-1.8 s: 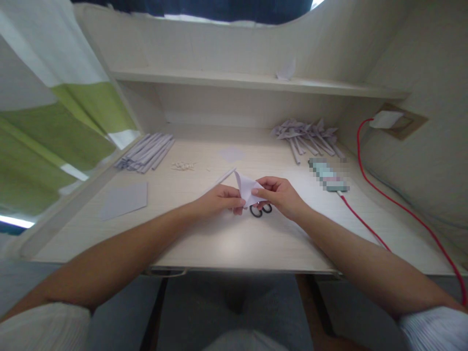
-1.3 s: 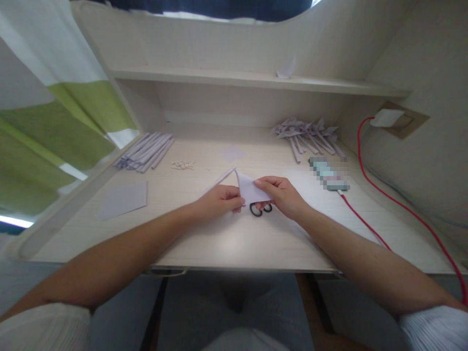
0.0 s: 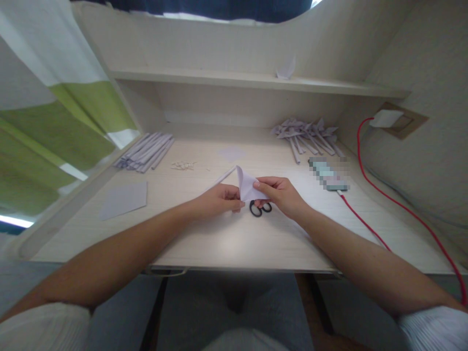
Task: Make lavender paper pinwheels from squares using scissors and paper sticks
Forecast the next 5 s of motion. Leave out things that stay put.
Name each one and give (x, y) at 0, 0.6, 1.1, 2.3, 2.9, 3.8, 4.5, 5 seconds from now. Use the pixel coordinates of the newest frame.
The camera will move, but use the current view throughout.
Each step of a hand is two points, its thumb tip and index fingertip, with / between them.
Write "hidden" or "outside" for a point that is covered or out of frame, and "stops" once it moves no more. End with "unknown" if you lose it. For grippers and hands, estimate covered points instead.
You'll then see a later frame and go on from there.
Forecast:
lavender paper square: (249, 189) (248, 186) (253, 185) (252, 209) (247, 212) stops
left hand: (244, 206)/(241, 210) (243, 203)/(238, 208) (241, 196)/(239, 200) (244, 202)/(240, 208) (243, 200)/(239, 205) (242, 200)/(239, 206) (242, 199)/(241, 205) (241, 202)/(242, 207)
right hand: (255, 185)/(248, 185) (255, 188)/(249, 183) (253, 198)/(250, 195) (252, 198)/(253, 195) (252, 202)/(252, 198) (251, 203)/(252, 201) stops

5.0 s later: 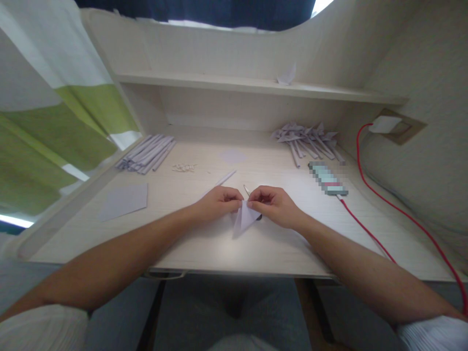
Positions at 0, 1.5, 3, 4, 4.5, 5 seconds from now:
lavender paper square: (247, 215) (243, 211) (250, 191) (249, 216) (245, 216) (246, 197)
left hand: (241, 205)/(242, 210) (241, 199)/(239, 204) (244, 202)/(235, 210) (247, 203)/(242, 205) (243, 195)/(238, 202) (245, 196)/(239, 207)
right hand: (250, 204)/(250, 206) (249, 204)/(250, 210) (258, 188)/(257, 193) (261, 220)/(265, 224) (254, 221)/(254, 225) (251, 207)/(252, 210)

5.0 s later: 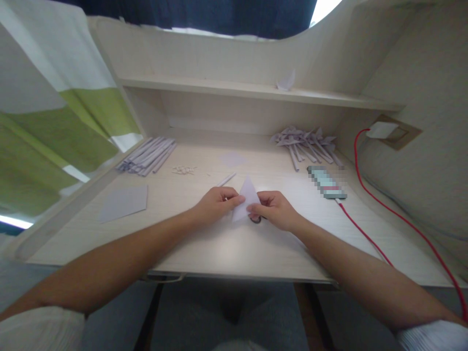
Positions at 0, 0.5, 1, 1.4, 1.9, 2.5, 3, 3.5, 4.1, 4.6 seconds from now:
lavender paper square: (246, 200) (247, 201) (250, 196) (254, 190) (257, 186) (243, 205) (242, 197) (243, 200) (243, 199) (242, 221)
left hand: (244, 199)/(238, 210) (244, 201)/(236, 212) (244, 201)/(235, 212) (243, 199)/(237, 209) (242, 199)/(236, 209) (242, 199)/(237, 204) (241, 195)/(237, 199) (243, 198)/(242, 193) (242, 200)/(241, 195) (245, 209)/(237, 215)
right hand: (251, 210)/(251, 213) (249, 207)/(250, 212) (252, 197)/(252, 202) (256, 191)/(257, 197) (259, 188)/(258, 191) (249, 206)/(252, 213) (251, 197)/(254, 202) (252, 199)/(254, 196) (252, 198)/(255, 199) (249, 211)/(253, 211)

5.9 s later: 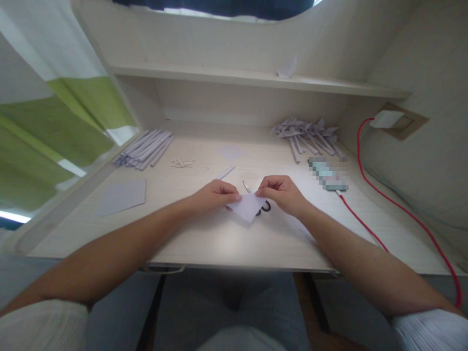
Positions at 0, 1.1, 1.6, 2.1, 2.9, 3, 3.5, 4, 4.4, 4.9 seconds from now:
lavender paper square: (247, 207) (245, 197) (246, 205) (247, 208) (244, 201) (242, 200) (246, 202) (246, 199) (246, 194) (247, 199)
left hand: (244, 199)/(236, 207) (232, 180)/(227, 189) (237, 188)/(231, 194) (239, 193)/(238, 192) (238, 190)/(237, 190) (236, 187)/(234, 189) (239, 191)/(236, 197) (243, 200)/(244, 192) (238, 200)/(243, 191) (237, 194)/(241, 189)
right hand: (257, 192)/(262, 198) (261, 189)/(263, 195) (253, 195)/(255, 200) (252, 198)/(252, 202) (250, 192)/(249, 197) (251, 194)/(246, 192) (251, 197)/(251, 200) (248, 198)/(250, 200) (251, 194)/(249, 192) (259, 194)/(249, 189)

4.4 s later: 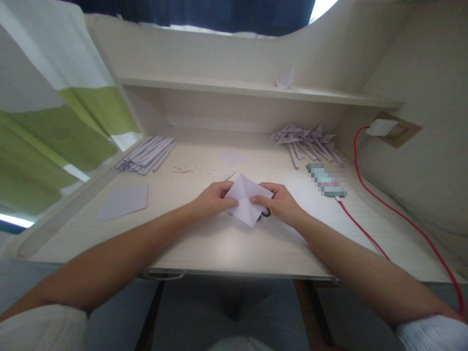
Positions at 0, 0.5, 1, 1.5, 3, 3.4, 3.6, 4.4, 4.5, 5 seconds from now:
lavender paper square: (246, 200) (247, 204) (245, 206) (244, 206) (247, 209) (248, 212) (248, 213) (244, 209) (243, 209) (240, 207)
left hand: (239, 206)/(243, 197) (237, 200)/(241, 194) (234, 197)/(239, 194) (235, 199)/(241, 197) (241, 199)/(241, 196) (242, 201)/(239, 203) (242, 202)/(238, 205) (237, 199)/(234, 202) (237, 198)/(233, 201) (236, 195)/(230, 199)

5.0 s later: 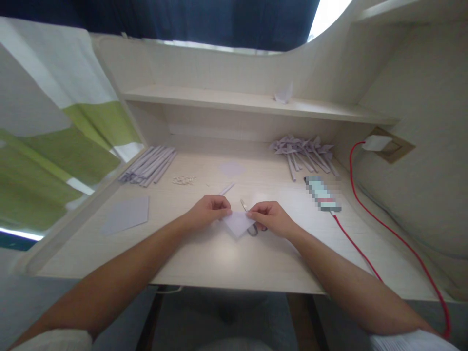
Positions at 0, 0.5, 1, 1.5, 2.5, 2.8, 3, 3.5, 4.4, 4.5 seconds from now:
lavender paper square: (238, 223) (237, 219) (239, 217) (238, 225) (232, 236) (236, 226) (236, 225) (234, 225) (235, 221) (235, 219)
left hand: (234, 212)/(228, 215) (229, 208)/(225, 211) (228, 209)/(225, 212) (224, 217)/(223, 217) (228, 228)/(225, 232) (227, 217)/(224, 220) (226, 216)/(223, 220) (224, 213)/(220, 217) (223, 225)/(229, 214) (223, 227)/(232, 212)
right hand: (248, 214)/(249, 219) (250, 211)/(251, 218) (252, 207)/(253, 213) (251, 214)/(252, 219) (249, 224)/(252, 229) (254, 215)/(257, 221) (254, 215)/(258, 221) (256, 216)/(260, 222) (260, 211)/(259, 217) (259, 211)/(259, 216)

